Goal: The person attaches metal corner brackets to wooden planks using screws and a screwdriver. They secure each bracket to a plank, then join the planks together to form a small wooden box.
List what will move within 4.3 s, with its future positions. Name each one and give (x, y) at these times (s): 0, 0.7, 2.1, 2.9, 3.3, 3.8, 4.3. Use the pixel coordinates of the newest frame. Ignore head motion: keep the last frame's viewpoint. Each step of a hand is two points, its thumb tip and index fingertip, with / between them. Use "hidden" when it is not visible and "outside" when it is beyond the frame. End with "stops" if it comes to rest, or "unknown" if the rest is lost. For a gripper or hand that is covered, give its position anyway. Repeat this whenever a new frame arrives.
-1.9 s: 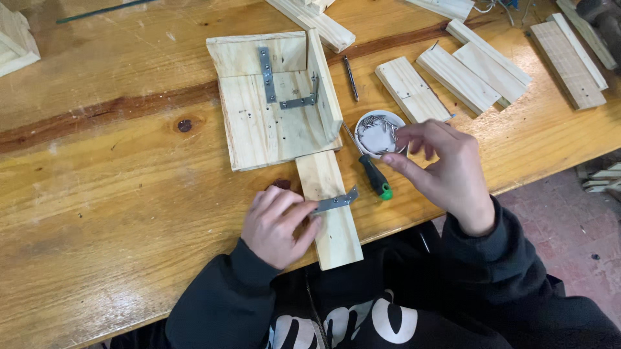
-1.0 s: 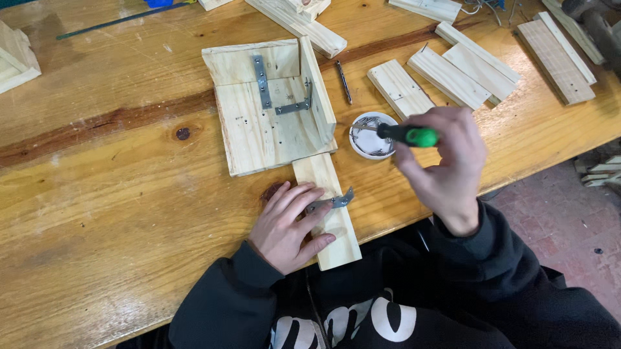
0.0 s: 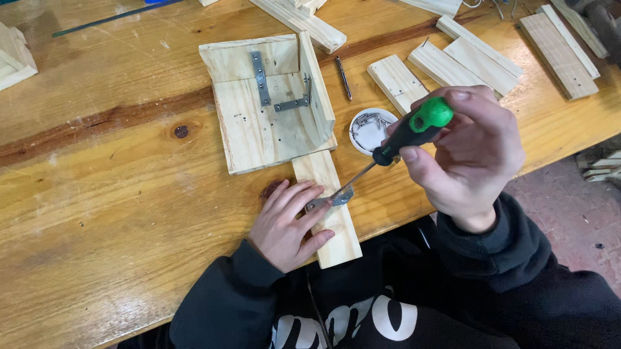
green and black screwdriver: (390, 149) (376, 146) (355, 167) (360, 144) (348, 142) (351, 161) (352, 150)
left hand: (334, 234)/(330, 204) (333, 233)/(330, 204) (332, 232)/(329, 205) (332, 228)/(323, 198) (331, 229)/(322, 199) (332, 230)/(324, 199) (314, 228)/(311, 203)
right hand: (411, 145)/(453, 102) (388, 142)/(425, 92) (352, 173)/(384, 136) (352, 146)/(387, 99) (348, 143)/(369, 102) (335, 168)/(362, 127) (343, 153)/(363, 115)

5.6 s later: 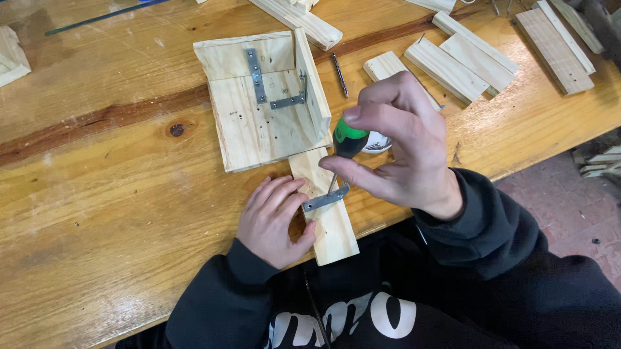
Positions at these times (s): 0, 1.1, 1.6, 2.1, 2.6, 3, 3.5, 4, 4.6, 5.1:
green and black screwdriver: (343, 150) (343, 150) (439, 134) (365, 157) (360, 158) stops
small metal screw: hidden hidden hidden hidden hidden hidden (380, 121) (376, 122) (338, 178) (308, 200)
left hand: (313, 223)/(307, 200) (324, 237)/(310, 198) (330, 239)/(315, 197) (333, 243)/(315, 202) (335, 239)/(319, 200) (334, 237)/(321, 198) (334, 237)/(320, 198) (333, 237)/(319, 197) (332, 235)/(315, 197) (329, 234)/(314, 199)
right hand: (323, 160)/(353, 117) (328, 153)/(353, 111) (446, 147)/(533, 116) (360, 169)/(379, 171) (358, 173)/(374, 162) (389, 122)/(384, 117) (383, 124)/(378, 123) (380, 125)/(382, 124) (343, 177)/(337, 172) (313, 196)/(317, 201)

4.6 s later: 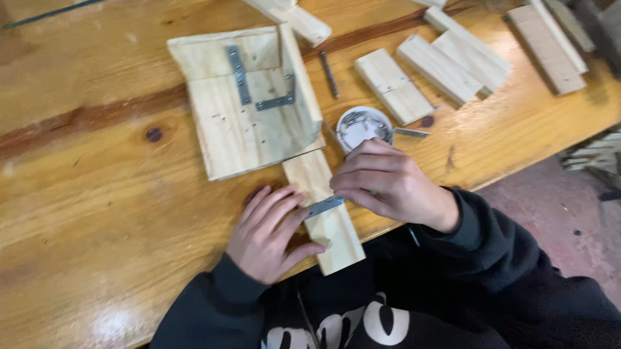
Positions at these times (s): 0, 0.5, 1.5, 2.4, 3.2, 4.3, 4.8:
green and black screwdriver: (354, 164) (354, 164) (354, 164) (357, 164) (388, 170) (325, 183) (323, 188)
small metal screw: (333, 192) (300, 214) (301, 214) (310, 211) stops
right hand: (339, 191)/(332, 186) (305, 211)/(310, 214) (307, 207)/(316, 209) (359, 183)/(362, 162) (412, 169)/(462, 114) (331, 187)/(354, 141) (337, 185)/(349, 151)

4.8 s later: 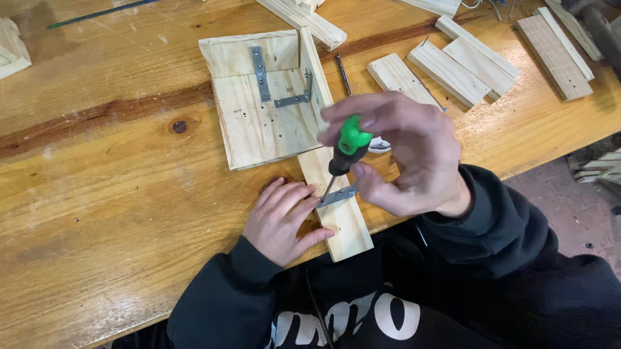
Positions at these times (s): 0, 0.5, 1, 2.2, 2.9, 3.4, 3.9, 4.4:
green and black screwdriver: (341, 163) (337, 165) (332, 164) (333, 171) (429, 142) (388, 137) (360, 155) (359, 154)
left hand: (336, 232)/(319, 199) (337, 233)/(319, 198) (337, 233)/(320, 199) (337, 232)/(320, 197) (336, 234)/(318, 198) (329, 234)/(325, 201) (314, 214)/(327, 195) (314, 215)/(316, 188)
right hand: (353, 162)/(365, 126) (349, 166)/(359, 131) (337, 168)/(343, 129) (341, 168)/(338, 139) (443, 136)/(498, 129) (385, 147)/(427, 156) (354, 167)/(367, 153) (369, 192)/(364, 173)

